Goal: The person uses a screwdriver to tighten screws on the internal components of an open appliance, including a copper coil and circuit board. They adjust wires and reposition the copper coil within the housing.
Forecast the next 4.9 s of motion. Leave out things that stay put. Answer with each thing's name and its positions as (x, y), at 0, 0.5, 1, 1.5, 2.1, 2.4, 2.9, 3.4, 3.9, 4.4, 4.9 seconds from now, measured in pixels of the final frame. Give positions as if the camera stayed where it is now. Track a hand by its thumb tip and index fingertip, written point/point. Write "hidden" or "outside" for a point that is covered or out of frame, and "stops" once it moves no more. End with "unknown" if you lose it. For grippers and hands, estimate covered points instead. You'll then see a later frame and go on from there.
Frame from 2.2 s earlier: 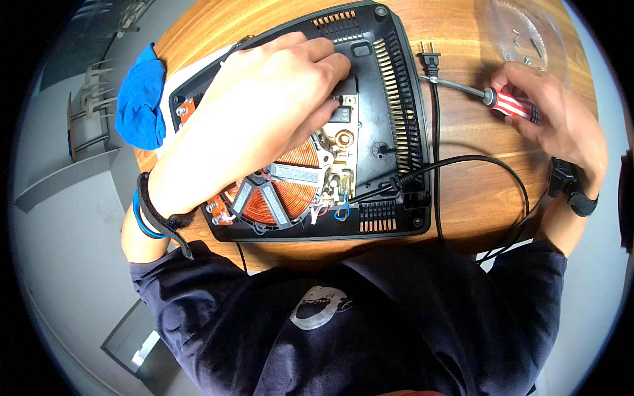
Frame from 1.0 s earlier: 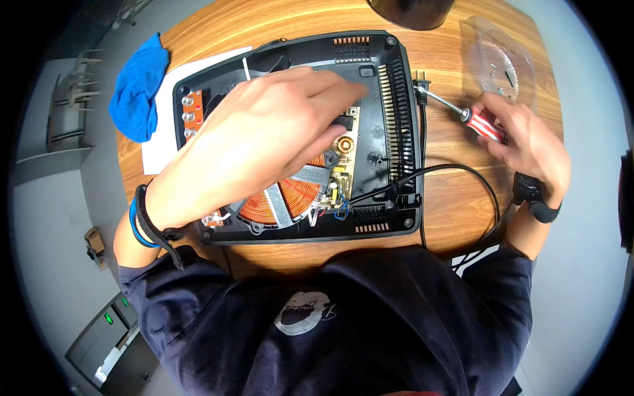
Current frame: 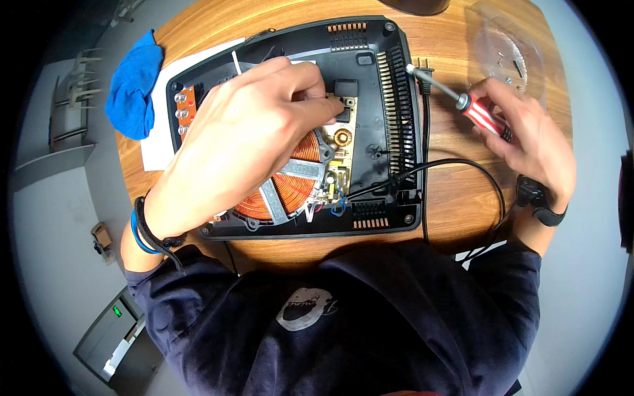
red and white screwdriver: (474, 110) (456, 108) stops
left hand: (300, 127)/(326, 107) (300, 130)/(322, 114) (396, 165)/(394, 155) (250, 168)/(269, 130) (233, 192)/(260, 137) stops
right hand: (482, 130)/(475, 99) (460, 124)/(453, 95) (436, 165)/(426, 150) (512, 68)/(515, 60) (503, 72)/(506, 68) (503, 70)/(507, 68) (510, 70)/(512, 64) (513, 67)/(510, 63) (494, 80)/(494, 72) (514, 69)/(514, 61) (513, 75)/(513, 60)

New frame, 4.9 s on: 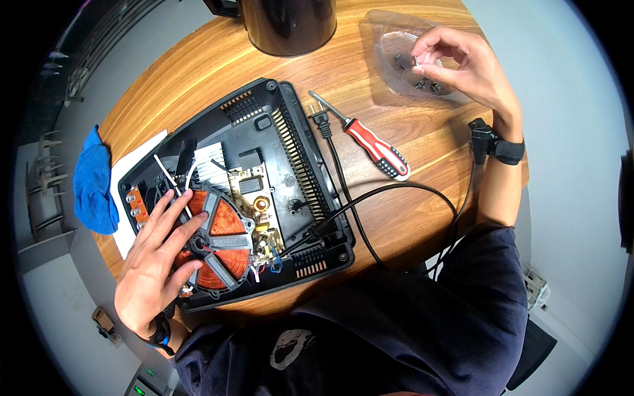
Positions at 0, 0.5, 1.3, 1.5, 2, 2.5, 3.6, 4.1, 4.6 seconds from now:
red and white screwdriver: (363, 136) (363, 136) (363, 136) (363, 136) (363, 136) hidden (368, 112) (322, 161) hidden
small silver screw: (416, 61) (420, 52) (420, 60) (420, 64) (375, 92) hidden (193, 205) (214, 197) (196, 207)
left hand: (192, 268)/(200, 219) (192, 269)/(200, 220) (190, 272)/(196, 221) (188, 270)/(193, 221) (187, 220)/(183, 188) (236, 212)/(232, 183) (185, 221)/(185, 203) (189, 231)/(186, 214) (186, 228)/(184, 208)
right hand: (421, 69)/(415, 53) (424, 51)/(419, 47) (420, 62)/(416, 54) (420, 68)/(425, 60) (384, 94)/(381, 79) (277, 183)/(258, 175) (351, 136)/(359, 110) (302, 194)/(306, 160) unknown

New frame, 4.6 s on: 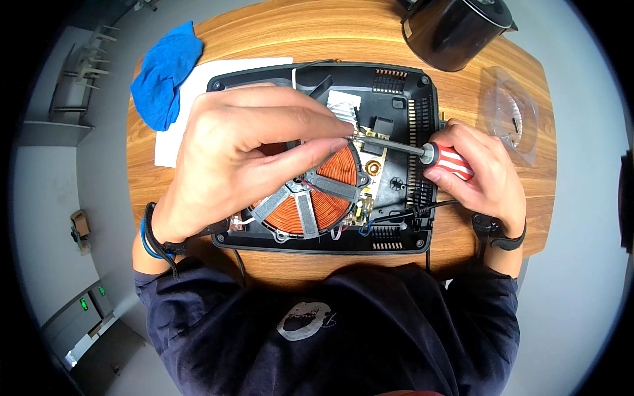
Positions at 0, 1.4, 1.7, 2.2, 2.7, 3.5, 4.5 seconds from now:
red and white screwdriver: hidden (447, 138) (451, 128) (461, 140) (454, 146) (438, 143) (426, 145)
small silver screw: (355, 136) (362, 105) (377, 94) (379, 122) (373, 133) stops
left hand: (322, 150)/(341, 130) (316, 162)/(336, 108) (310, 226)/(350, 166) (304, 233)/(346, 178) (293, 234)/(338, 176) (277, 231)/(325, 176) (278, 227)/(323, 174)

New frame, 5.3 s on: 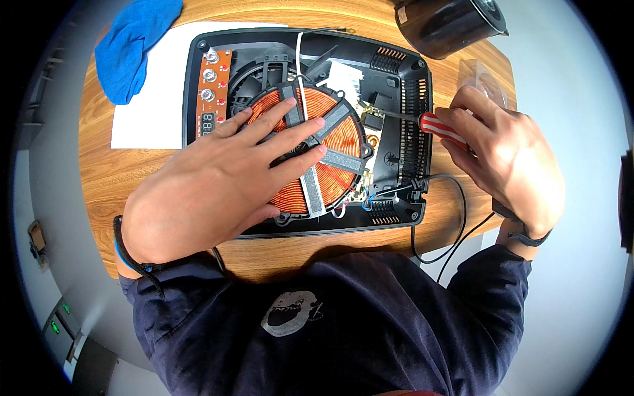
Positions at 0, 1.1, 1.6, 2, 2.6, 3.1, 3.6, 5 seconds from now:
red and white screwdriver: (434, 125) (432, 116) (417, 105) (413, 100) (422, 91) (425, 99) stops
right hand: (450, 137)/(449, 118) (455, 135)/(460, 102) (435, 129)/(448, 85) (433, 119)/(441, 72) (443, 103)/(448, 64) (445, 121)/(450, 79) (447, 116)/(448, 79) (447, 114)/(445, 81)

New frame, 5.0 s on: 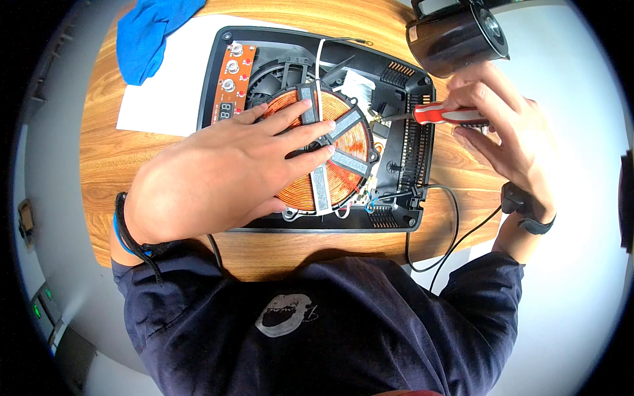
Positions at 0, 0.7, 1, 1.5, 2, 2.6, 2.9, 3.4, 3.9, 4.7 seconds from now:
red and white screwdriver: (432, 114) (431, 113) (441, 111) (471, 111) (436, 116) hidden hidden hidden hidden (452, 124)
round copper coil: (312, 148) (312, 148) (312, 148) (312, 148) (312, 148) (310, 151) (322, 152) (353, 159) (392, 158) (410, 169)
right hand: (452, 128)/(453, 98) (459, 130)/(459, 97) (471, 122)/(468, 101) (478, 135)/(487, 121) (440, 146)/(437, 130) (384, 122)/(372, 104) (387, 126)/(375, 105) (408, 151)/(413, 99) (408, 147)/(404, 92) (457, 141)/(459, 134)

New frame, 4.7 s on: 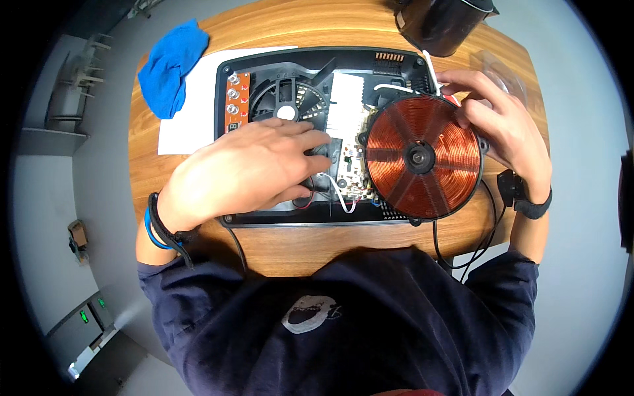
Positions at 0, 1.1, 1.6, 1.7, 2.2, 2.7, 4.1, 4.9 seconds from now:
round copper coil: (421, 156) (372, 133) (371, 131) (370, 131) (373, 128) (367, 130) (358, 129) (358, 132)
left hand: (303, 191)/(327, 162) (288, 184)/(315, 145) (315, 187)/(360, 140) (311, 188)/(358, 139) (305, 149)/(351, 120) (291, 136)/(342, 123) (296, 158)/(342, 126) (326, 183)/(359, 157)
right hand: (462, 116)/(460, 108) (444, 140)/(420, 121) (415, 139)/(386, 88) (414, 136)/(384, 88) (424, 129)/(393, 82) (419, 132)/(387, 84) (405, 132)/(379, 90) (407, 129)/(394, 100)

